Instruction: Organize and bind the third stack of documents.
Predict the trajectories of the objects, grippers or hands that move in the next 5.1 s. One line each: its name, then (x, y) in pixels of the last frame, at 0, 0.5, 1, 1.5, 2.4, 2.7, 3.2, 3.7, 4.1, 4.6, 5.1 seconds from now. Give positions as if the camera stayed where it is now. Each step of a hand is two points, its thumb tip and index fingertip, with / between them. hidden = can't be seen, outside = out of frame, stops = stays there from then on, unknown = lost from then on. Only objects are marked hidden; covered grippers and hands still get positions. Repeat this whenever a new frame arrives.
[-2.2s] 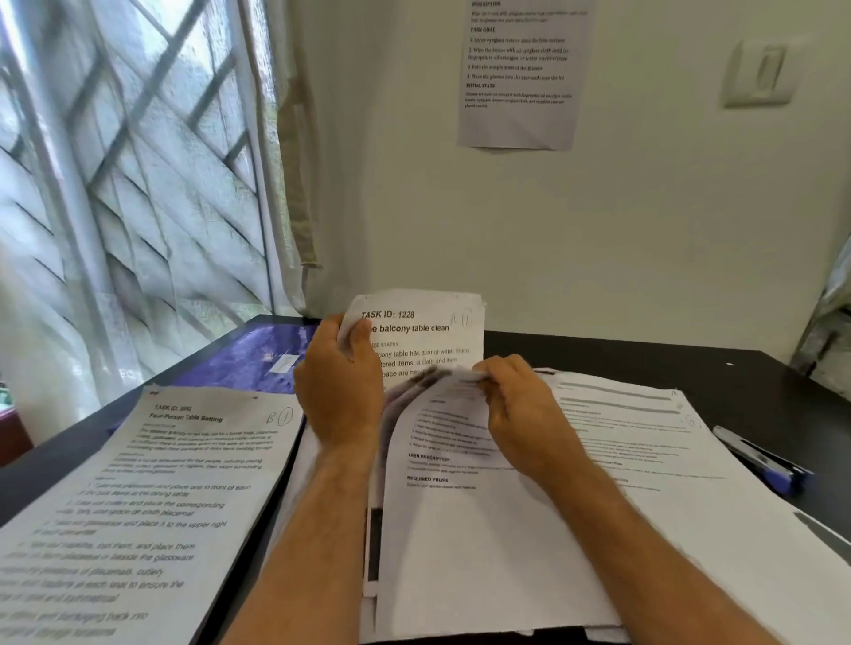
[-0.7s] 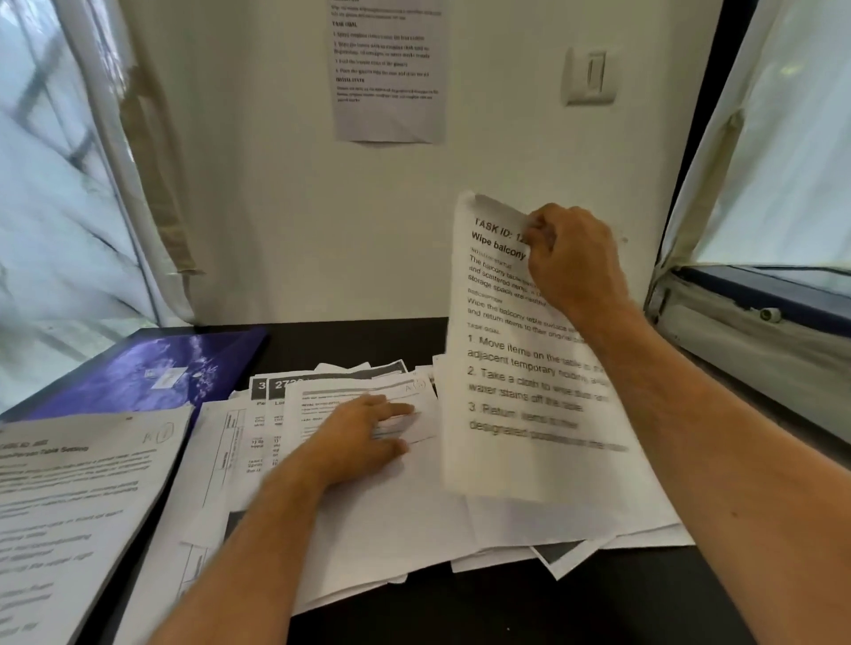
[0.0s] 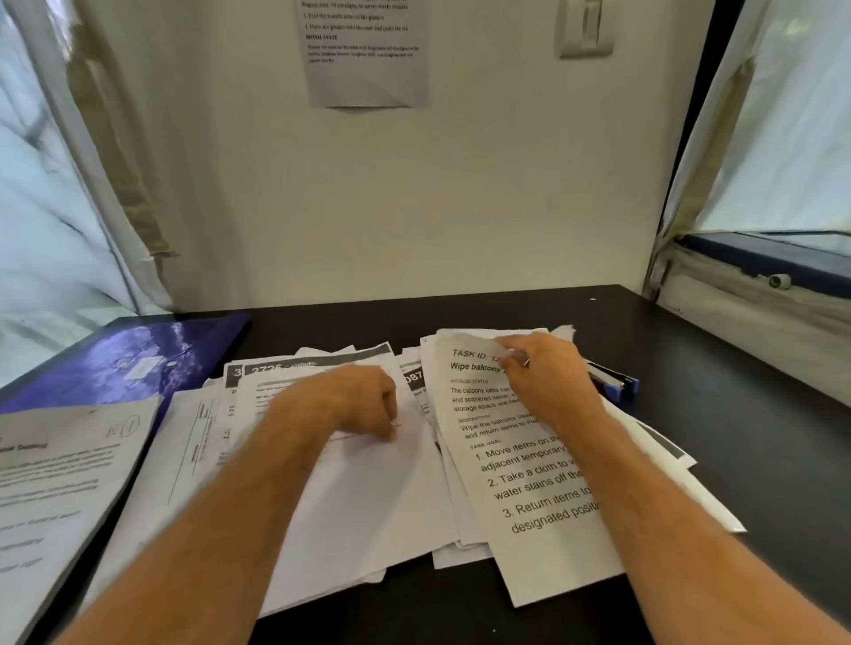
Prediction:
Task 1228 balcony table sheet: (532, 459) (537, 476) (542, 480) (543, 474) (552, 486) (552, 480) (550, 482) (552, 473) (544, 474) (550, 474) (539, 464)
3087 sheet with dark header: (415, 382) hidden hidden hidden hidden hidden (487, 356) (485, 369) (492, 346) hidden hidden
small-print sheet with gray stripe: (437, 418) (437, 418) (487, 353) (501, 326) (501, 384) (512, 393) (520, 384) (520, 401) (514, 386) (518, 395) (507, 355)
left hand: (396, 428)/(393, 417) (455, 362)/(419, 331) (482, 384)/(443, 345) (444, 337)/(441, 323) (464, 368)/(431, 334) (433, 330)/(431, 327) (463, 336)/(473, 356) (464, 371)/(442, 361) (461, 322)/(456, 319) (469, 336)/(472, 337) (444, 344)/(441, 326)
right hand: (503, 352)/(491, 344) (513, 397)/(495, 391) (525, 402)/(506, 397) (539, 381)/(527, 373) (539, 396)/(531, 390) (542, 398)/(530, 391) (534, 382)/(528, 366) (538, 387)/(538, 385) (529, 383)/(532, 370) (530, 378)/(525, 364) (534, 368)/(522, 338)

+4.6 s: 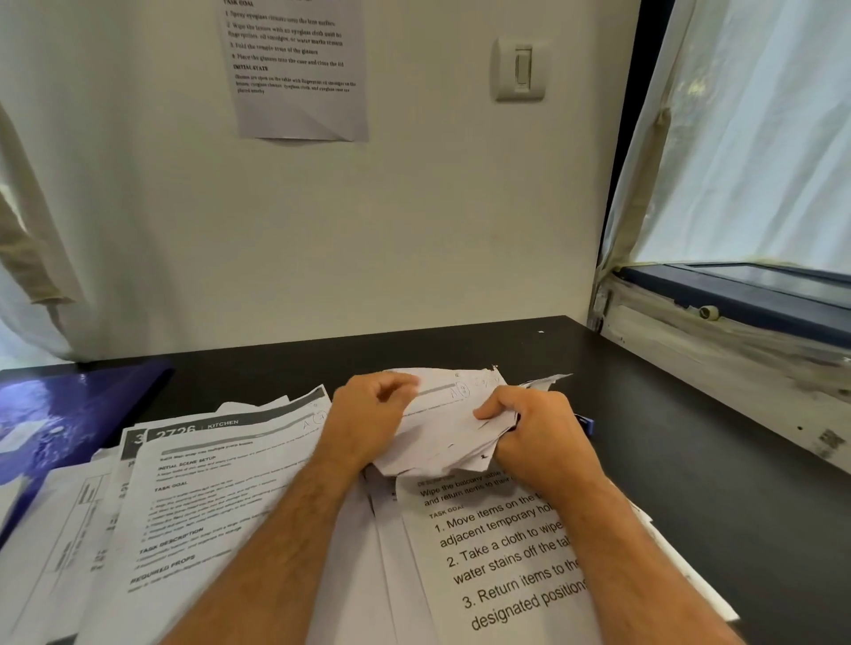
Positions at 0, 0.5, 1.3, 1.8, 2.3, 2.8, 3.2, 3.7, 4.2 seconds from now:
Task 1228 balcony table sheet: (503, 539) (490, 529) (481, 535) (470, 479) (392, 224) (349, 479) (340, 550) (343, 552) (350, 552)
toothpaste tube task sheet marked A2: hidden (424, 384) (419, 372) (395, 310) outside (289, 327) (287, 418) (290, 404) (292, 414)
small-print sheet with gray stripe: (459, 461) (449, 415) (438, 438) (456, 461) (489, 504) stops
left hand: (412, 383)/(416, 383) (387, 391)/(383, 371) (383, 364)/(383, 354) (339, 274)/(359, 270) outside (225, 371)/(257, 366) (242, 421)/(254, 412) (225, 410)/(240, 398) (218, 407)/(247, 399)
right hand: (477, 428)/(472, 414) (481, 417)/(468, 386) (451, 418)/(446, 402) (466, 372)/(467, 312) (391, 18)/(385, 7) (334, 354)/(324, 349) (341, 447)/(331, 441) (340, 448)/(331, 440) (358, 421)/(340, 423)

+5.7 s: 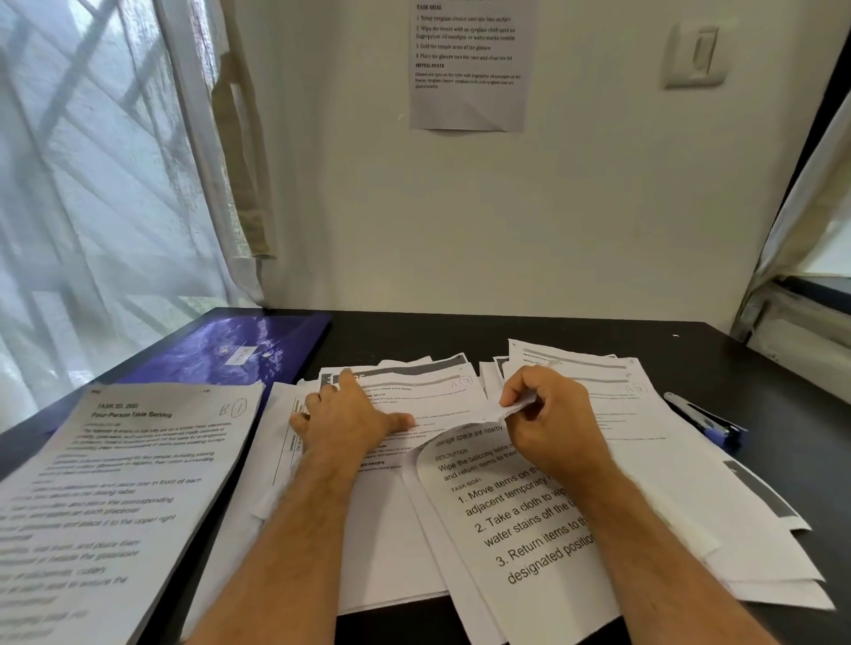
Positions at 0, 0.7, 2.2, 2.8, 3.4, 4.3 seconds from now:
Task 1228 balcony table sheet: (519, 505) (517, 504) (515, 500) (499, 497) (456, 324) (441, 294)
toothpaste tube task sheet marked A2: (432, 519) (431, 518) (429, 507) (413, 508) hidden hidden
3644 sheet with dark header: (399, 368) (399, 368) (399, 368) (403, 357) (351, 230) hidden
small-print sheet with gray stripe: (386, 492) (384, 479) (383, 488) (366, 490) (419, 459) (419, 459)
left hand: (413, 418)/(348, 374) (456, 377)/(456, 395) (396, 413)/(344, 384) (336, 334)/(332, 346) (314, 136)/(332, 145) (350, 199)/(350, 169)
right hand: (508, 414)/(504, 408) (499, 401)/(489, 355) (498, 410)/(484, 394) (471, 395)/(472, 389) (471, 186)/(471, 183) (509, 228)/(582, 177)

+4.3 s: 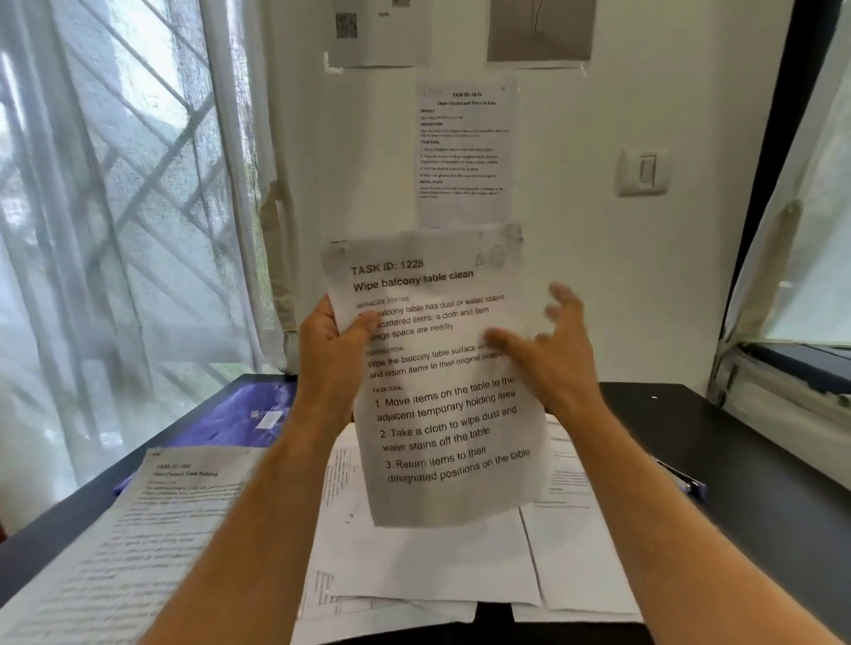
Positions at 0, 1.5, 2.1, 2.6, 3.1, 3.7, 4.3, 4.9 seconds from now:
Task 1228 balcony table sheet: (439, 379) (520, 432) (613, 537) (606, 566) (603, 578) (602, 576) (597, 566) (606, 568)
small-print sheet with gray stripe: (572, 532) (572, 532) (572, 532) (572, 532) (567, 453) (592, 476) (581, 475) (583, 479)
left hand: (374, 312)/(375, 295) (471, 422)/(474, 402) (556, 483)/(559, 462) (578, 467)/(572, 477) (525, 430)/(528, 438) (549, 477)/(572, 480) (534, 458)/(543, 447) (520, 456)/(523, 440)
right hand: (487, 329)/(541, 289) (548, 416)/(550, 390) (614, 448)/(614, 383) (585, 452)/(574, 431) (590, 506)/(577, 499) (583, 483)/(597, 401) (592, 478)/(586, 465) (604, 482)/(600, 471)

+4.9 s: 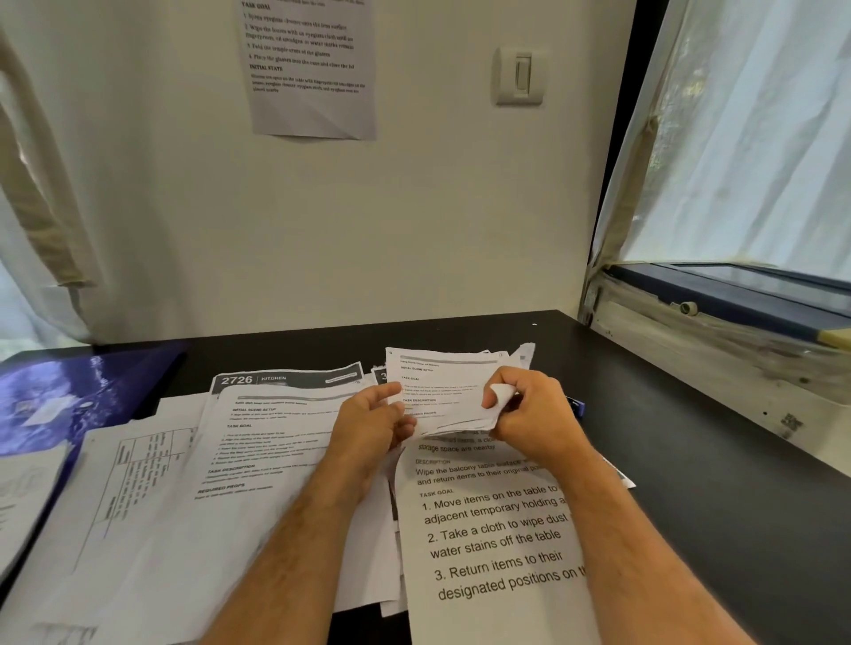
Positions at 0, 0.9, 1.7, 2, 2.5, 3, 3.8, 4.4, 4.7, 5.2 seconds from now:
Task 1228 balcony table sheet: (492, 512) (502, 496) (500, 503) (481, 497) (493, 482) (487, 374) (345, 488) (344, 532) (343, 524) (343, 523)
3087 sheet with dark header: hidden (409, 366) (434, 372) (453, 354) (436, 338) (413, 223) (268, 358) (315, 419) (313, 404) hidden
small-print sheet with gray stripe: (459, 426) hidden hidden hidden hidden hidden (528, 445) stops
left hand: (396, 405)/(400, 386) (428, 388)/(433, 386) (410, 387)/(378, 347) (421, 362)/(420, 364) (386, 321)/(396, 325) (372, 158)/(393, 163) (274, 379)/(297, 386) (254, 395)/(269, 388) (297, 410)/(313, 419) (293, 433)/(247, 402)
right hand: (488, 419)/(483, 408) (501, 403)/(502, 344) (499, 403)/(486, 366) (478, 392)/(471, 364) (492, 385)/(499, 376) (488, 224)/(483, 222) (344, 350)/(335, 355) (341, 430)/(361, 415) (339, 414)/(336, 368) (372, 407)/(387, 406)

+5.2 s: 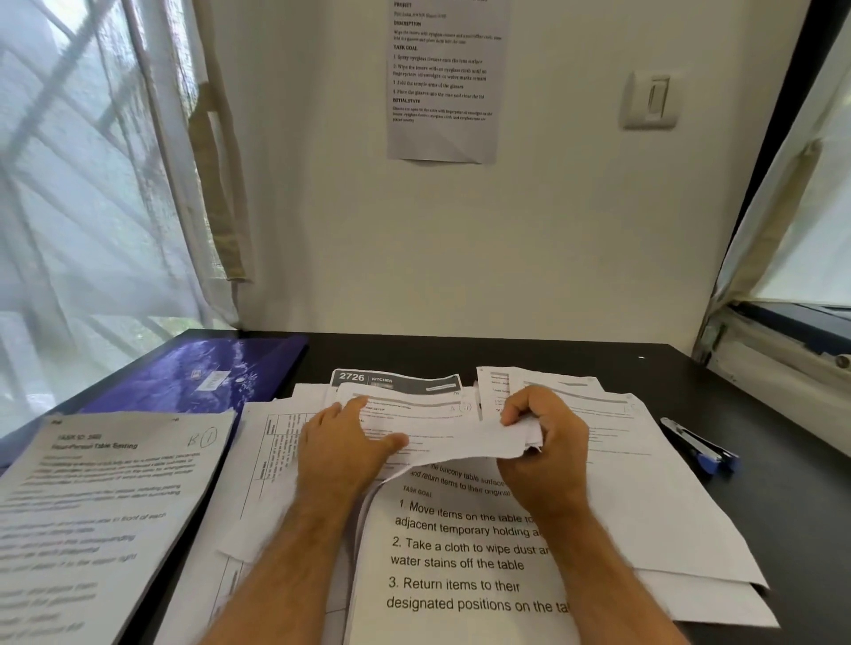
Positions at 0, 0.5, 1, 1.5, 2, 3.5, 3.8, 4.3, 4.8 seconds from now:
Task 1228 balcony table sheet: (459, 525) (458, 527) (457, 532) (453, 532) (453, 531) (414, 351) (348, 242) (425, 358) (441, 309)
3087 sheet with dark header: hidden hidden hidden hidden hidden (360, 216) (330, 209) (278, 197) (305, 195)
2726 sheet with dark header: (396, 383) (396, 383) (396, 383) (396, 383) (396, 383) (304, 252) outside (490, 148) (517, 102)
small-print sheet with gray stripe: (412, 423) (396, 443) (415, 448) (334, 509) (333, 515) (319, 546) stops
left hand: (405, 432)/(366, 398) (408, 443)/(343, 396) (376, 425)/(325, 393) (409, 431)/(405, 435) (373, 439)/(328, 405) (285, 172)/(306, 197) (321, 36)/(330, 93) (340, 245)/(340, 232) (384, 271)/(383, 256)
right hand: (492, 422)/(504, 423) (469, 438)/(482, 428) (465, 445)/(473, 429) (458, 443)/(471, 390) (467, 439)/(461, 424) (426, 204)/(418, 212) (395, 35)/(394, 53) (486, 298)/(522, 270) (499, 284)/(503, 263)

